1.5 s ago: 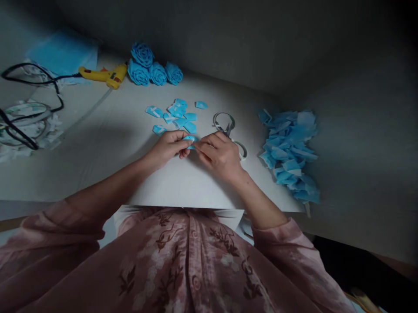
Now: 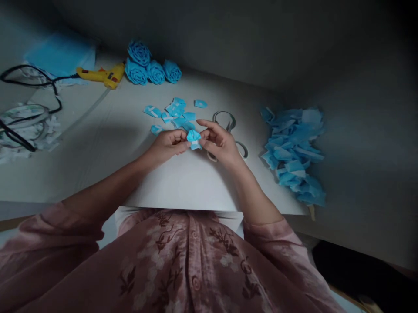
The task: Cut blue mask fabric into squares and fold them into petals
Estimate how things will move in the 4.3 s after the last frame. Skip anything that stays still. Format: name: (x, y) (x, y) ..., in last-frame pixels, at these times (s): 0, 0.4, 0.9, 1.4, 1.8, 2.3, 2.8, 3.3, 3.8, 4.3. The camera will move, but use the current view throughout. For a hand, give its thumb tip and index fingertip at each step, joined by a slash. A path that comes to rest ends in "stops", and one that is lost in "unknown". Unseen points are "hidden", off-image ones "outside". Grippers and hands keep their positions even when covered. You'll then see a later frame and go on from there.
left hand: (192, 146)/(184, 146) (192, 143)/(184, 145) (190, 139)/(183, 144) (192, 145)/(186, 146) (192, 141)/(186, 148) (189, 142)/(189, 143) (187, 138)/(185, 140) (189, 138)/(184, 141) (191, 135)/(183, 139) (187, 139)/(184, 142)

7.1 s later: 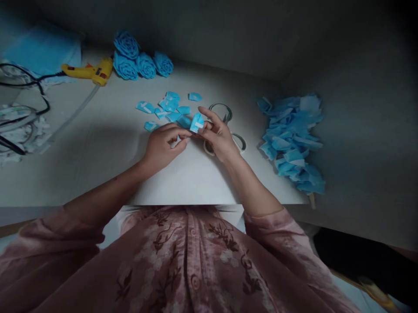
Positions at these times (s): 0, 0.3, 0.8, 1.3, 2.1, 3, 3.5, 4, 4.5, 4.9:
folded blue fabric petal: (197, 123) (192, 127) (193, 133) (191, 134) (187, 127) (189, 130) (191, 133) (191, 133) stops
small white tape strip: hidden hidden hidden hidden hidden (224, 117) (202, 128) stops
left hand: (186, 138)/(190, 139) (187, 136)/(182, 138) (187, 139)/(183, 140) (187, 141)/(183, 144) (185, 135)/(179, 139) (186, 134)/(182, 140) (187, 135)/(184, 143) stops
right hand: (196, 126)/(196, 108) (190, 133)/(189, 111) (195, 128)/(192, 113) (192, 129)/(190, 114) (225, 122)/(220, 121) (225, 117)/(222, 121) (207, 131)/(203, 134) (205, 132)/(203, 139) (201, 135)/(197, 139) (202, 138)/(194, 137)

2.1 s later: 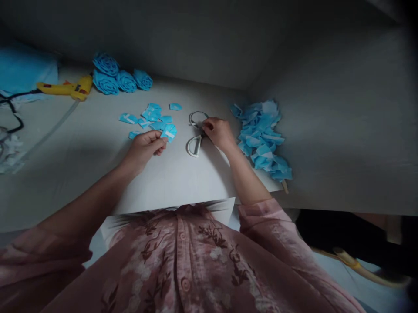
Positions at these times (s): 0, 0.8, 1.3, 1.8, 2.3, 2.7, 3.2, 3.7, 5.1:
folded blue fabric petal: (169, 133) (172, 136) (173, 139) (174, 139) (173, 141) (174, 142) (175, 139) (177, 144) (172, 149)
small white tape strip: hidden (202, 123) (183, 133) (180, 135) (181, 134) (182, 133) (183, 132) hidden (184, 134)
left hand: (168, 141)/(163, 145) (169, 140)/(166, 146) (170, 141)/(168, 148) (171, 142)/(168, 148) (172, 142)/(168, 149) (173, 142)/(169, 149) (173, 142)/(168, 149) (167, 131)/(173, 147) (173, 146)/(168, 150)
right hand: (205, 127)/(200, 126) (203, 123)/(202, 126) (188, 135)/(184, 138) (186, 137)/(185, 143) (183, 139)/(180, 143) (184, 142)/(176, 142) (185, 138)/(181, 132) (183, 139)/(181, 142) (186, 133)/(185, 136)

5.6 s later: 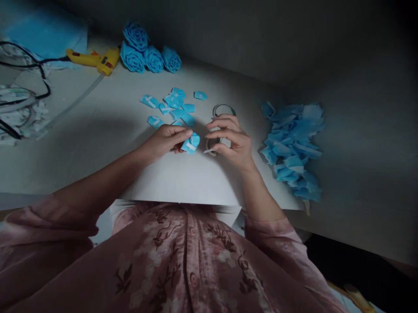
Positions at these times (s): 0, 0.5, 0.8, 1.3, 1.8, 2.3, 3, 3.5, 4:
folded blue fabric petal: (191, 143) (188, 147) (187, 148) (189, 147) (187, 148) (189, 151) (193, 140) (191, 133) (191, 136)
small white tape strip: (208, 150) (199, 168) (197, 165) (208, 164) (199, 166) (200, 165) (200, 155) (208, 144) (201, 149)
left hand: (198, 135)/(186, 147) (198, 133)/(184, 146) (199, 134)/(185, 148) (198, 135)/(184, 147) (198, 134)/(184, 147) (201, 141)/(182, 151) (196, 145)/(187, 144) (195, 138)/(187, 138) (195, 140)/(189, 140)
right hand: (209, 151)/(203, 139) (199, 166)/(191, 151) (197, 166)/(190, 151) (206, 166)/(197, 149) (199, 168)/(192, 152) (201, 166)/(194, 157) (203, 157)/(195, 142) (208, 146)/(197, 142) (203, 151)/(193, 140)

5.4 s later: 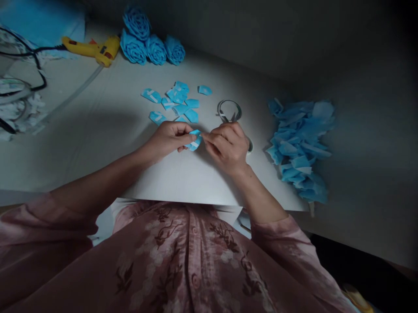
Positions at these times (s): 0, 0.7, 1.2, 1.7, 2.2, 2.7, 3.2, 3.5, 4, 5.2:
folded blue fabric petal: (194, 141) (190, 138) (195, 142) (196, 137) (201, 136) (198, 133) (196, 133) (196, 136) (195, 131) (200, 134)
left hand: (200, 139)/(190, 141) (197, 131)/(188, 138) (200, 137)/(192, 143) (196, 140)/(189, 142) (200, 141)/(193, 142) (198, 139)/(192, 141) (198, 140)/(194, 138) (197, 142)/(194, 141) (197, 137)/(191, 137) (194, 138)/(188, 139)
right hand: (204, 138)/(199, 138) (200, 144)/(193, 136) (200, 141)/(196, 120) (202, 136)/(198, 118) (202, 135)/(198, 119) (198, 139)/(194, 121) (195, 141)/(193, 121) (194, 140)/(193, 122) (206, 134)/(199, 117) (198, 140)/(196, 120)

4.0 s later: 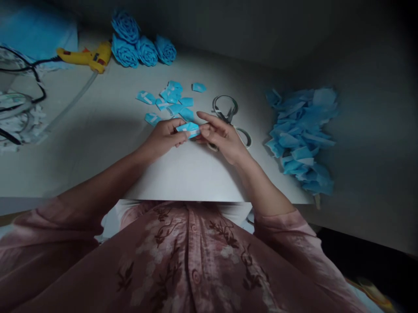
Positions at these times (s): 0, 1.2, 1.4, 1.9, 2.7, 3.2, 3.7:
folded blue fabric petal: (189, 130) (195, 132) (193, 129) (194, 126) (190, 110) (202, 123) (193, 120)
left hand: (193, 135)/(187, 136) (190, 136)/(184, 138) (191, 133)/(184, 135) (190, 126)/(186, 129) (191, 126)/(177, 123) (195, 133)/(187, 130) (194, 135)/(182, 132)
right hand: (200, 131)/(193, 115) (193, 138)/(190, 118) (201, 132)/(193, 115) (196, 133)/(192, 115) (219, 110)/(213, 99) (212, 120)/(206, 104) (204, 121)/(200, 105)

